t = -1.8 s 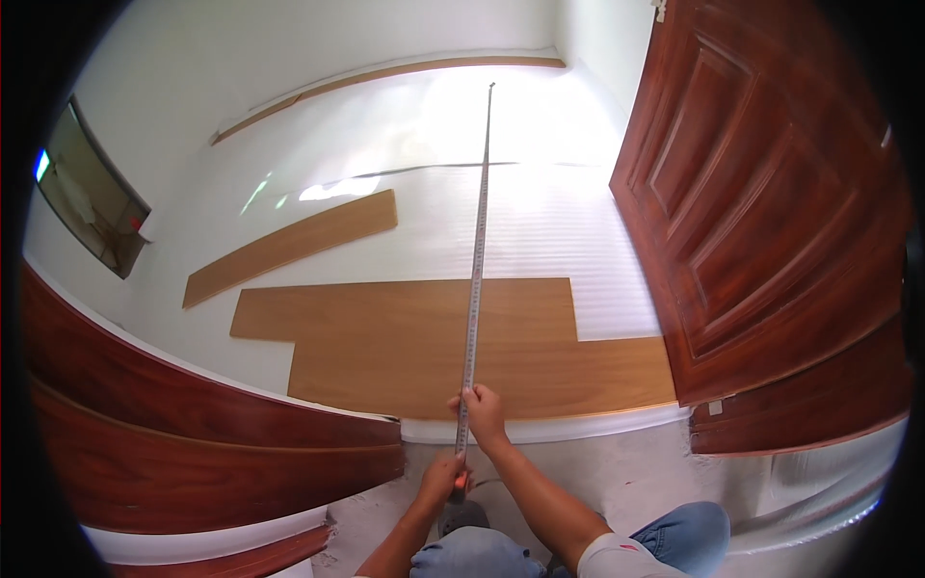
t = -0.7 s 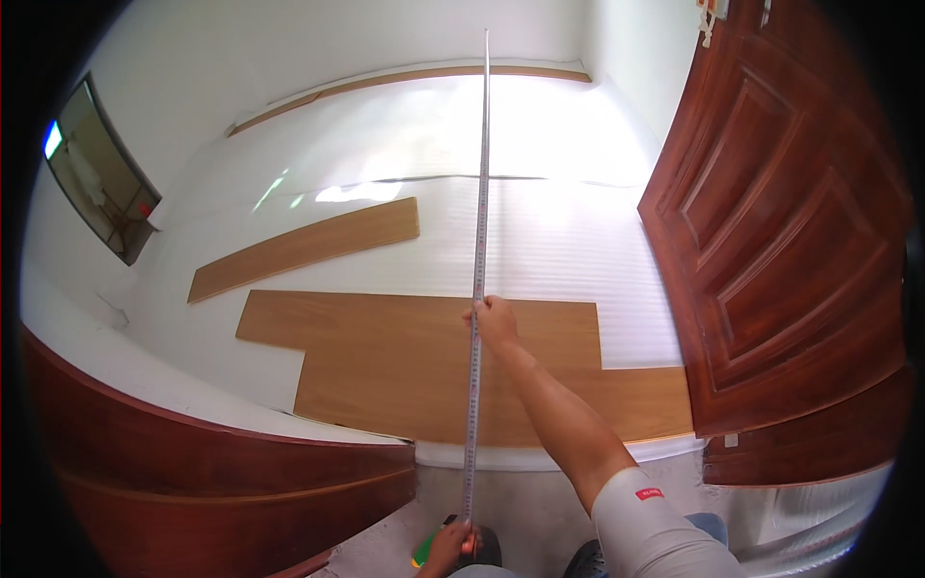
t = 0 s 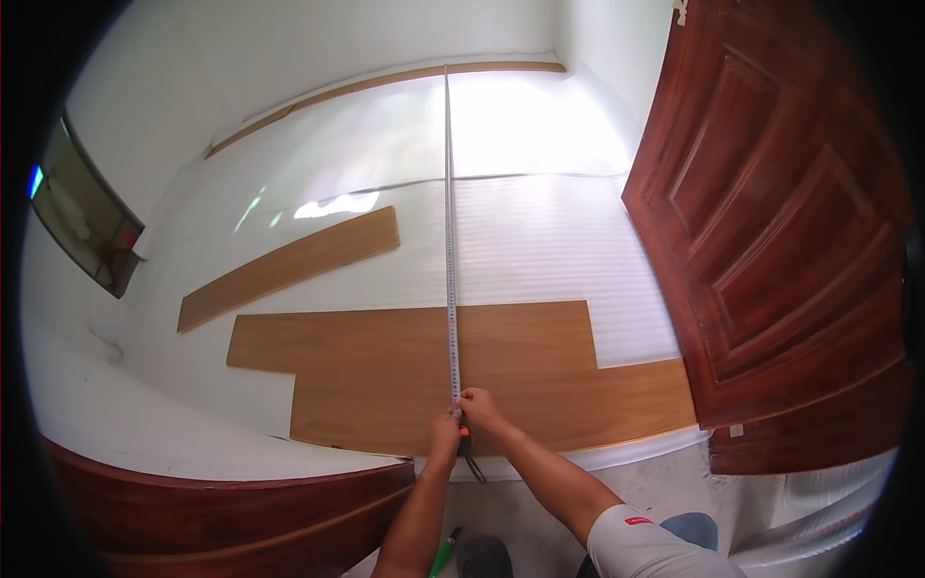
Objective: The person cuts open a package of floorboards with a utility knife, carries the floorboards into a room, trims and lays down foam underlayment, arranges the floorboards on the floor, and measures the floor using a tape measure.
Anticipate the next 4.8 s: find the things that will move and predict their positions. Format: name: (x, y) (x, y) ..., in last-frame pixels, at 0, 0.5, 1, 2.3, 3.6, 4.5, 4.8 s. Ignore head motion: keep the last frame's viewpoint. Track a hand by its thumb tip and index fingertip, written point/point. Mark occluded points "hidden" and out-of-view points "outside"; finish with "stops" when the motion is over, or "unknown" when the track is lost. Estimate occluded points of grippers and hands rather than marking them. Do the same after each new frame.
orange and black tape measure: (462, 436) outside (452, 526) (441, 530) (428, 549) stops
left hand: (456, 414)/(464, 423) (447, 568)/(456, 577) (446, 504)/(452, 514) (432, 509)/(436, 520) (421, 529)/(426, 536) stops
right hand: (455, 396)/(453, 400) (449, 370)/(450, 376) (447, 418)/(446, 423) (434, 417)/(438, 422) (423, 450)/(430, 457) (419, 477)/(421, 482) (417, 477)/(420, 482)

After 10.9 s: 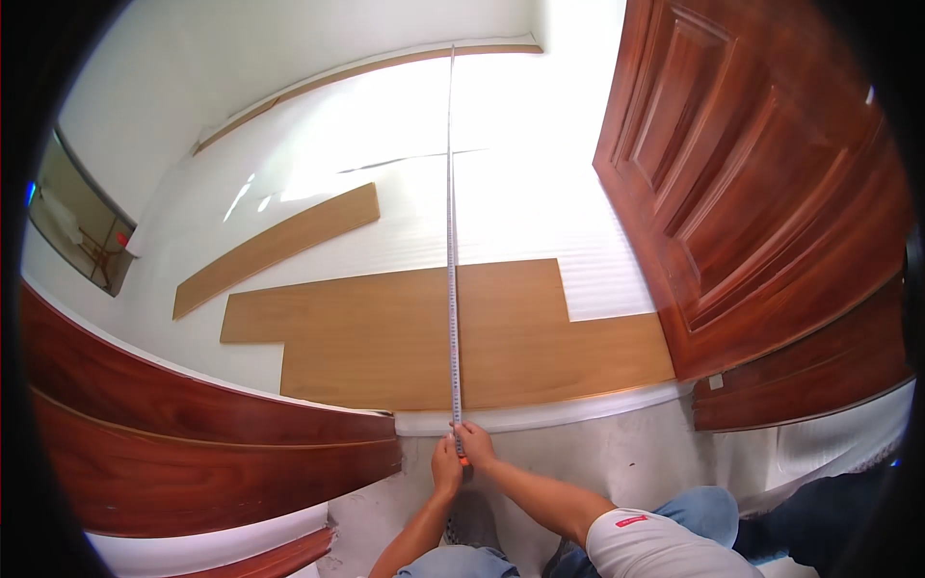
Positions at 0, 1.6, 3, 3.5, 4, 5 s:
orange and black tape measure: (464, 465) (500, 480) (524, 484) (608, 471) (615, 461) (607, 435)
left hand: (450, 435)/(457, 441) (499, 455)/(503, 463) (531, 463)/(540, 467) (531, 403)/(523, 400) (566, 307)/(580, 296) (569, 316)/(584, 305)
right hand: (457, 425)/(451, 427) (501, 360)/(498, 365) (527, 450)/(521, 451) (606, 445)/(601, 454) (612, 452)/(607, 462) (606, 462)/(604, 468)

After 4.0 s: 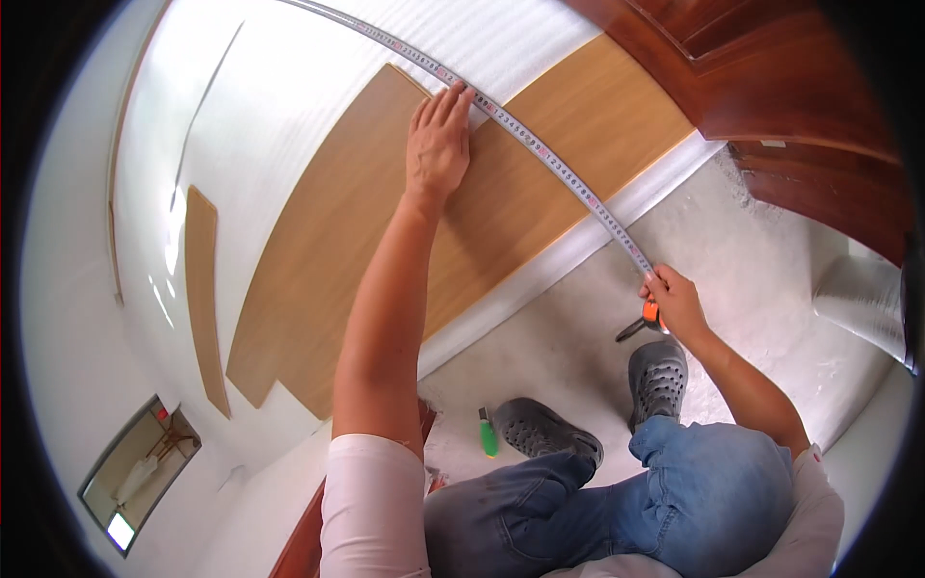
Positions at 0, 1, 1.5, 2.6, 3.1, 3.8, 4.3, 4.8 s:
orange and black tape measure: (653, 315) (626, 296) (649, 311) (674, 353) (651, 320) (651, 318) (652, 316) (660, 319)
right hand: (648, 275)/(648, 288) (645, 293)/(646, 300) (668, 305)/(667, 311) (678, 325)/(676, 328) (675, 323)/(673, 328) (675, 323)/(673, 329) (672, 320)/(669, 326) (670, 312)/(674, 317)

